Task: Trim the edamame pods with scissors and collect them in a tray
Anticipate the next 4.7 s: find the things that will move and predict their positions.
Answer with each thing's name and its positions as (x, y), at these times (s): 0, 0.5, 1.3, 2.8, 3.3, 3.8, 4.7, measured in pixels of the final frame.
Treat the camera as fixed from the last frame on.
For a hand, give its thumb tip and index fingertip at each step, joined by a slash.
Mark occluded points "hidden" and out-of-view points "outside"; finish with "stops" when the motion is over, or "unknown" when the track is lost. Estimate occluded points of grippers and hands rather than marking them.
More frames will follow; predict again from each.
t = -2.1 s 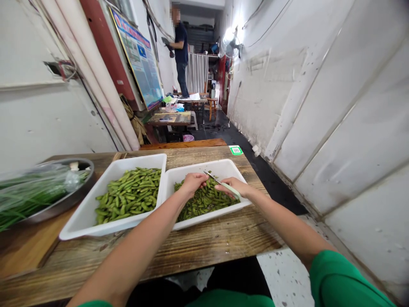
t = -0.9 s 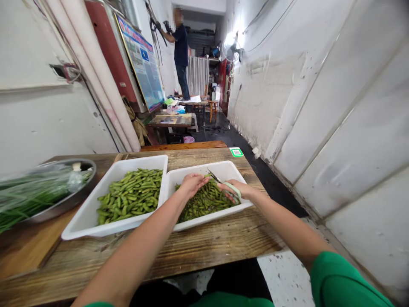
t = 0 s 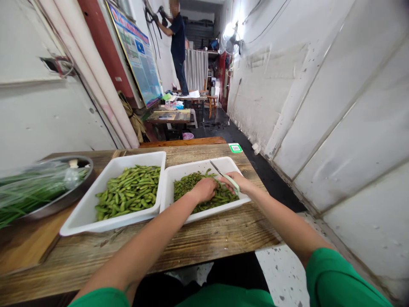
handful of green edamame pods: (203, 175) (203, 174) (204, 174) (205, 177) (214, 181) (221, 185) (204, 178)
left hand: (215, 192)/(217, 193) (209, 175)/(207, 176) (211, 175)/(210, 177) (207, 173)/(206, 173) (217, 185)/(219, 186) (223, 193)/(221, 190) (211, 177)/(207, 179)
right hand: (218, 180)/(226, 184) (216, 186)/(224, 188) (216, 186)/(224, 190) (216, 184)/(224, 189) (219, 177)/(226, 181) (219, 176)/(227, 181) (216, 189)/(227, 190)

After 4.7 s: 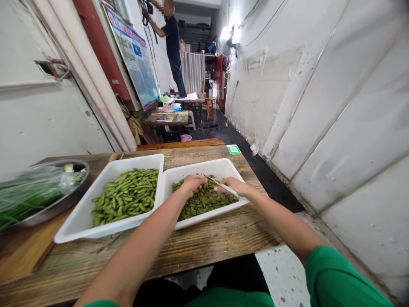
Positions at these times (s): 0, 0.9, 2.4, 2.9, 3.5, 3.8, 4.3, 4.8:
scissors with pale green handles: (222, 186) (222, 183) (228, 172) (227, 174) (222, 184) (222, 182) (221, 188) (220, 183)
handful of green edamame pods: (203, 181) (200, 180) (164, 166) hidden hidden hidden hidden hidden
left hand: (210, 179)/(206, 181) (204, 175)/(203, 173) (172, 167)/(171, 168) (216, 185)/(215, 187) (205, 177)/(204, 179) (207, 178)/(206, 178) (208, 183)/(205, 183) (201, 176)/(198, 175)
right hand: (215, 191)/(226, 192) (214, 187)/(219, 192) (220, 175)/(225, 179) (218, 176)/(223, 179) (214, 189)/(221, 193) (215, 188)/(221, 192) (214, 195)/(224, 196) (213, 186)/(218, 192)

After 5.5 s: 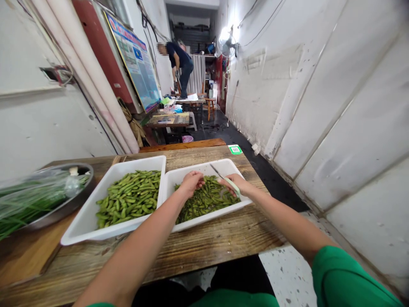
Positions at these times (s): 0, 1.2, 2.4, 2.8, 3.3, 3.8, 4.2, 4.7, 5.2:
left hand: (205, 177)/(203, 176) (211, 178)/(208, 181) (203, 177)/(201, 177) (209, 177)/(206, 176) (211, 175)/(211, 177) (211, 177)/(211, 180) (211, 177)/(211, 181) (206, 170)/(208, 174) unknown
right hand: (218, 182)/(227, 186) (218, 190)/(220, 188) (217, 184)/(223, 190) (217, 181)/(219, 191) (217, 185)/(223, 189) (217, 189)/(226, 191) (219, 179)/(227, 184) stops

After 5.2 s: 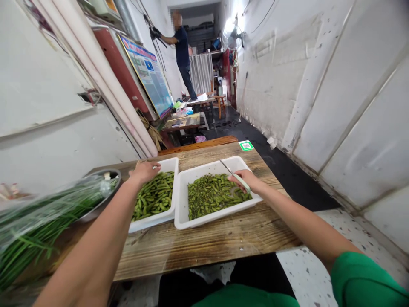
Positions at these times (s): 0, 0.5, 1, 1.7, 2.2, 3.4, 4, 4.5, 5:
right hand: (227, 177)/(234, 181) (227, 176)/(234, 179) (225, 182)/(232, 185) (224, 187)/(235, 189) (223, 184)/(231, 190) (225, 181)/(235, 184) (223, 181)/(233, 186) (223, 185)/(235, 187) (221, 182)/(228, 189)

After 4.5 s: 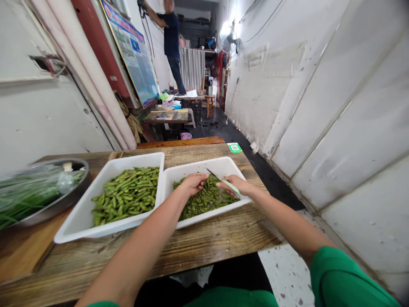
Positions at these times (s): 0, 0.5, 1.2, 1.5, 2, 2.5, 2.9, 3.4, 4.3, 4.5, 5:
handful of green edamame pods: (204, 179) (204, 176) (203, 179) (217, 192) (207, 177) (205, 177) (204, 171) (204, 173) (210, 191) (210, 195) (206, 177)
left hand: (210, 175)/(207, 177) (207, 173)/(204, 172) (209, 177)/(210, 176) (215, 200)/(219, 198) (211, 174)/(209, 175) (211, 174)/(208, 175) (205, 170)/(204, 171) (206, 171)/(204, 171) (216, 192)/(211, 191) (214, 197)/(211, 193) (211, 178)/(210, 178)
right hand: (216, 186)/(227, 189) (215, 183)/(221, 190) (219, 178)/(226, 183) (218, 179)/(227, 185) (216, 184)/(224, 188) (217, 187)/(225, 189) (217, 179)/(220, 187) (217, 181)/(221, 187) (218, 181)/(227, 186) (217, 183)/(227, 186) (217, 186)/(226, 188)

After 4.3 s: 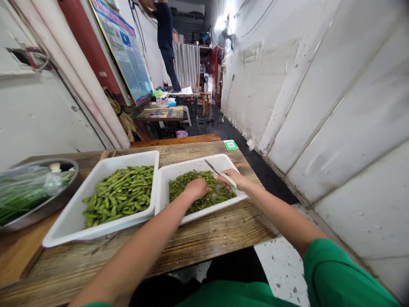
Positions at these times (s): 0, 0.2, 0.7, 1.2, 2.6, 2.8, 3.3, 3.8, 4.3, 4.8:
handful of green edamame pods: (206, 188) (206, 192) (202, 175) (200, 176) (166, 164) (113, 165) hidden hidden hidden hidden
left hand: (212, 190)/(207, 189) (211, 194)/(207, 190) (207, 176)/(205, 176) (207, 177)/(204, 177) (170, 163)/(171, 160) (128, 167)/(122, 160) (138, 168)/(130, 162) (214, 199)/(221, 192) (212, 187)/(214, 184) (208, 171)/(204, 170)
right hand: (214, 179)/(223, 183) (213, 180)/(223, 183) (213, 183)/(222, 185) (213, 188)/(222, 188) (213, 185)/(223, 188) (213, 184)/(223, 187) (216, 177)/(220, 179) (217, 175)/(219, 177) (217, 175)/(220, 177) (213, 181)/(222, 184)

